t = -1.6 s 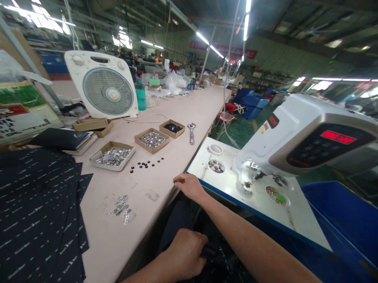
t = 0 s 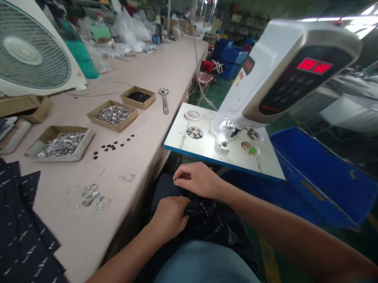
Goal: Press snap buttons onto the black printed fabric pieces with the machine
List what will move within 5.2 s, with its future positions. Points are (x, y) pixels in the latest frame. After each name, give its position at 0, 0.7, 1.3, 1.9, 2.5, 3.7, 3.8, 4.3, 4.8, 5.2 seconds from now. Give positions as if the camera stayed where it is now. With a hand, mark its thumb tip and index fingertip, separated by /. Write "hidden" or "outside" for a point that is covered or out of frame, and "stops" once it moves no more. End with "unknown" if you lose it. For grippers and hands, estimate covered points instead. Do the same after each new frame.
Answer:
black printed fabric piece: (211, 222) (220, 216) (219, 218) (217, 219) (216, 220) (207, 232) (208, 232) (213, 230) (228, 223) (237, 214)
small metal snap button: (174, 180) (213, 220) (211, 226) (208, 227) hidden hidden hidden hidden hidden hidden
left hand: (183, 213)/(186, 212) (198, 234)/(207, 227) (200, 237)/(206, 232) (194, 233)/(205, 231) (191, 231)/(203, 229) (206, 231)/(197, 233) (207, 232)/(197, 234) (204, 229)/(198, 224) (222, 193)/(216, 194) (232, 186)/(225, 185)
right hand: (176, 181)/(173, 183) (215, 224)/(213, 224) (214, 228)/(210, 229) (212, 229)/(207, 230) (213, 235)/(206, 228) (207, 225)/(208, 225) (207, 225)/(208, 224) (207, 213)/(196, 203) (216, 187)/(209, 185) (226, 177)/(217, 178)

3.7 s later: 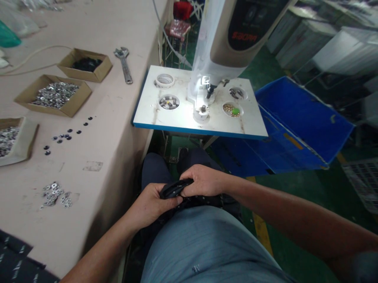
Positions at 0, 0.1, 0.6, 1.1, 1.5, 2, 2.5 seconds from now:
black printed fabric piece: (186, 201) (186, 201) (190, 198) (204, 189) (215, 179) (189, 187) (174, 200)
left hand: (183, 201)/(177, 204) (183, 202)/(176, 205) (179, 200)/(177, 195) (195, 161)/(192, 164) (208, 152)/(203, 153) (192, 180)/(188, 171) (185, 187)/(185, 171)
right hand: (185, 195)/(187, 195) (184, 195)/(186, 194) (179, 185)/(172, 177) (190, 156)/(184, 156) (202, 144)/(196, 147) (128, 167)/(123, 166) (69, 192)/(76, 192)

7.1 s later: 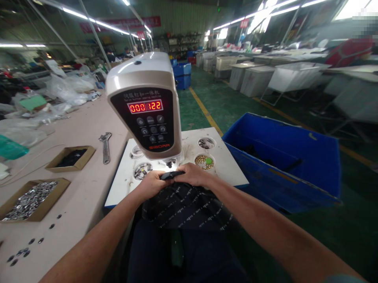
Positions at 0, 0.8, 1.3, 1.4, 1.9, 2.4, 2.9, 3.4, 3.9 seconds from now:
left hand: (173, 181)/(169, 185) (171, 174)/(171, 175) (172, 173)/(172, 173) (173, 173)/(173, 173) (173, 171)/(171, 174) (167, 170)/(164, 170) (164, 173)/(168, 173) (169, 176)/(167, 174) (169, 176)/(167, 173)
right hand: (175, 180)/(176, 181) (174, 170)/(175, 172) (174, 170)/(171, 168) (174, 171)/(170, 166) (172, 165)/(173, 169) stops

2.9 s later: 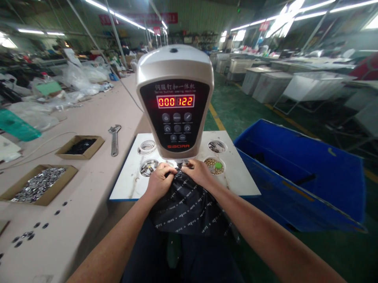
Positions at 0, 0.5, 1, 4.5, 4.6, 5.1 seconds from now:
right hand: (183, 168)/(184, 169) (182, 168)/(184, 169) (183, 168)/(184, 170) outside outside unknown

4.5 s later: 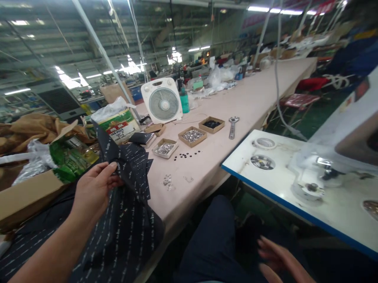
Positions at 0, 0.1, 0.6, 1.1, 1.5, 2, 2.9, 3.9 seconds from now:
black printed fabric piece: (121, 216) (136, 222) (210, 184) (276, 240) (264, 242) (238, 233) (247, 258) (231, 244)
left hand: (120, 165)/(115, 165) (134, 164)/(128, 164) (214, 149)/(206, 151) (259, 228)/(309, 212) (261, 198)/(256, 198) (220, 180)/(217, 160) (249, 227)/(243, 227) (219, 230)/(219, 232)
right hand: (247, 251)/(249, 224) (228, 249)/(232, 207) (235, 221)/(230, 212) (267, 202)/(266, 202) (276, 210)/(265, 200) (270, 220)/(259, 209) (262, 229)/(261, 228) (214, 199)/(211, 192)

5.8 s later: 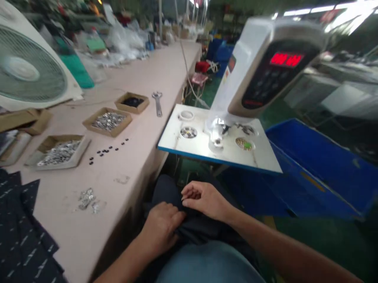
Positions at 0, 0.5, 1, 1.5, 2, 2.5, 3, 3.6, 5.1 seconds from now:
black printed fabric piece: (195, 228) (202, 249) (211, 258) (214, 260) (196, 266) (186, 281) (188, 271) (186, 270) outside
small metal snap button: (182, 199) (201, 225) (206, 231) (208, 234) (200, 240) (191, 252) (193, 249) (195, 256) (181, 257)
left hand: (175, 227)/(184, 221) (191, 244)/(195, 236) (197, 248)/(201, 245) (199, 248)/(203, 247) (178, 273)/(186, 270) outside outside (165, 280)/(171, 278) (169, 276)/(176, 256)
right hand: (184, 205)/(183, 197) (203, 229)/(199, 215) (210, 233)/(202, 221) (211, 233)/(203, 221) (204, 239)/(199, 231) (197, 253)/(191, 245) (199, 250)/(194, 248) (202, 258)/(196, 262) (186, 259)/(172, 245)

